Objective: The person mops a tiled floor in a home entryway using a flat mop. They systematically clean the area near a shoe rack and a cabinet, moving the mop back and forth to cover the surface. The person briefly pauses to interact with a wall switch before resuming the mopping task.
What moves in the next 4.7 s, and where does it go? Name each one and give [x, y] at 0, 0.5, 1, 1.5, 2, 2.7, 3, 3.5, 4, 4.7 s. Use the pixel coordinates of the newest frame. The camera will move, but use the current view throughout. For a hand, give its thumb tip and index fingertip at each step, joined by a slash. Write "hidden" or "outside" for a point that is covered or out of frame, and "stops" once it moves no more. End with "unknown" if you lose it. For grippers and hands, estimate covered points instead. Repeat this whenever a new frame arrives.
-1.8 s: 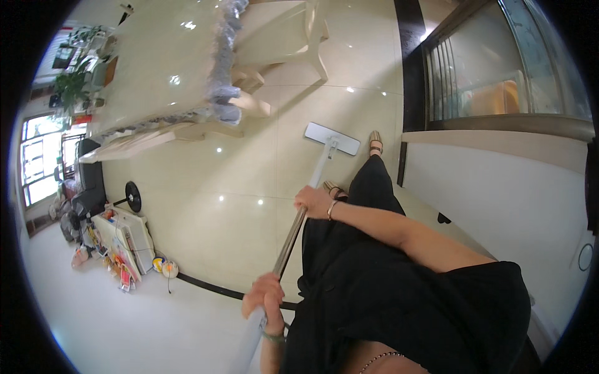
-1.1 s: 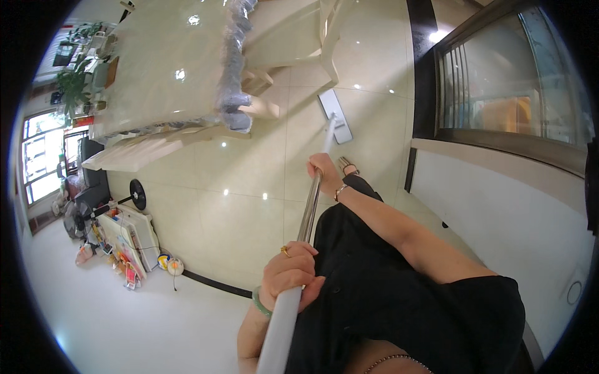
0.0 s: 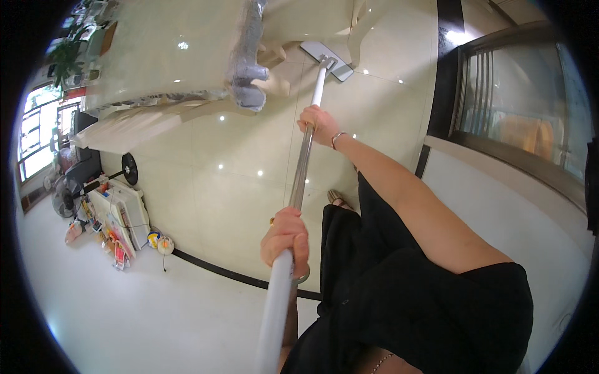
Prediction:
white flat mop with metal pole: [305, 154] [298, 272] [308, 257] [340, 230] [410, 190] [399, 97] [398, 120] [354, 218] [299, 280] [394, 169]
left hand: [303, 231]/[298, 239] [274, 347]/[276, 349] [288, 335]/[288, 339] [322, 322]/[319, 325] [478, 317]/[445, 308] [442, 136]/[442, 144] [428, 175]/[428, 184] [341, 301]/[335, 307] [280, 357]/[279, 358] [387, 239]/[387, 245]
right hand: [303, 127]/[306, 127] [301, 244]/[302, 243] [311, 228]/[310, 228] [337, 201]/[338, 201] [377, 170]/[376, 169] [376, 76]/[379, 76] [378, 101]/[379, 100] [351, 187]/[351, 188] [301, 251]/[306, 250] [387, 147]/[384, 145]

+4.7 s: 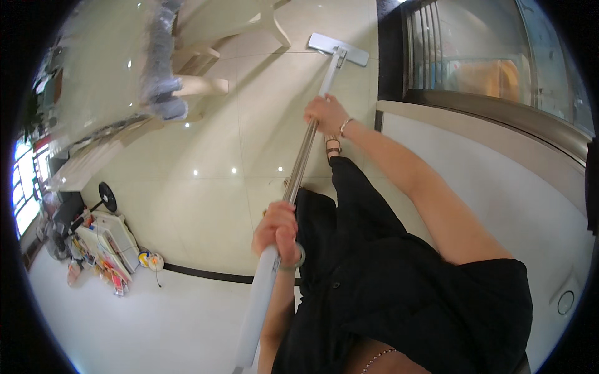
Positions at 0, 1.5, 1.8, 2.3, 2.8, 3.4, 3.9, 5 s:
white flat mop with metal pole: [307, 145] [245, 267] [281, 238] [337, 153] [268, 211] [228, 288] [259, 223] [245, 264]
left hand: [280, 227]/[285, 232] [237, 346]/[230, 347] [279, 329]/[266, 331] [335, 225]/[324, 236] [249, 288]/[248, 296] [217, 346]/[219, 350] [237, 301]/[242, 303] [223, 324]/[218, 327]
right hand: [314, 122]/[310, 120] [251, 238]/[259, 235] [287, 197]/[291, 201] [337, 112]/[343, 118] [280, 171]/[279, 171] [240, 263]/[241, 262] [270, 190]/[271, 189] [260, 227]/[260, 229]

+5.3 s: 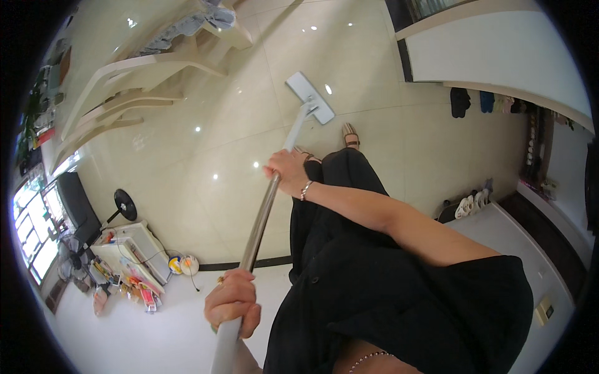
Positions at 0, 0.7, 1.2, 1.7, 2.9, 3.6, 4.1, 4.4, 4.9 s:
white flat mop with metal pole: [270, 194] [349, 154] [421, 162] [321, 183] [409, 190] [277, 192] [211, 232] [261, 220] [392, 184]
left hand: [262, 302]/[249, 310] [356, 235]/[331, 245] [435, 199]/[429, 200] [300, 258]/[288, 262] [419, 237]/[414, 242] [242, 273]/[234, 279] [175, 319]/[176, 320] [228, 324]/[220, 317] [398, 244]/[390, 247]
right hand: [266, 171]/[273, 174] [336, 144]/[338, 147] [413, 142]/[416, 145] [320, 166]/[322, 165] [402, 165]/[404, 166] [286, 166]/[286, 166] [220, 210]/[223, 210] [263, 197]/[265, 197] [386, 159]/[388, 159]

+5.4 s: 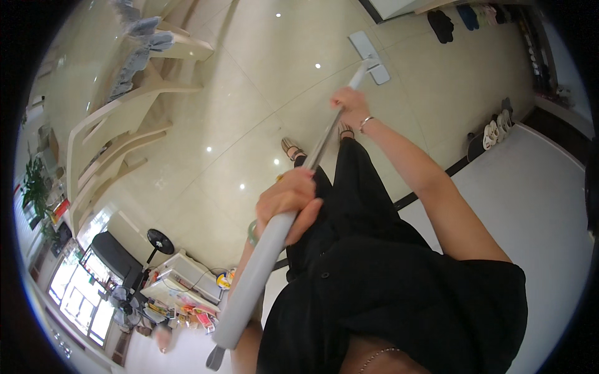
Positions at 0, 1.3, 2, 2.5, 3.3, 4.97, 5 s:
white flat mop with metal pole: [330, 129] [345, 149] [385, 168] [260, 202] [363, 202] [246, 225] [252, 226]
left hand: [318, 202]/[308, 209] [332, 238]/[318, 242] [382, 221]/[378, 225] [210, 293]/[207, 296] [353, 275]/[337, 279] [205, 329]/[191, 319] [209, 331]/[194, 319]
right hand: [336, 108]/[336, 107] [337, 134]/[336, 133] [377, 148]/[381, 149] [263, 178]/[263, 180] [352, 176]/[351, 176] [242, 197]/[245, 193] [245, 198]/[248, 194]

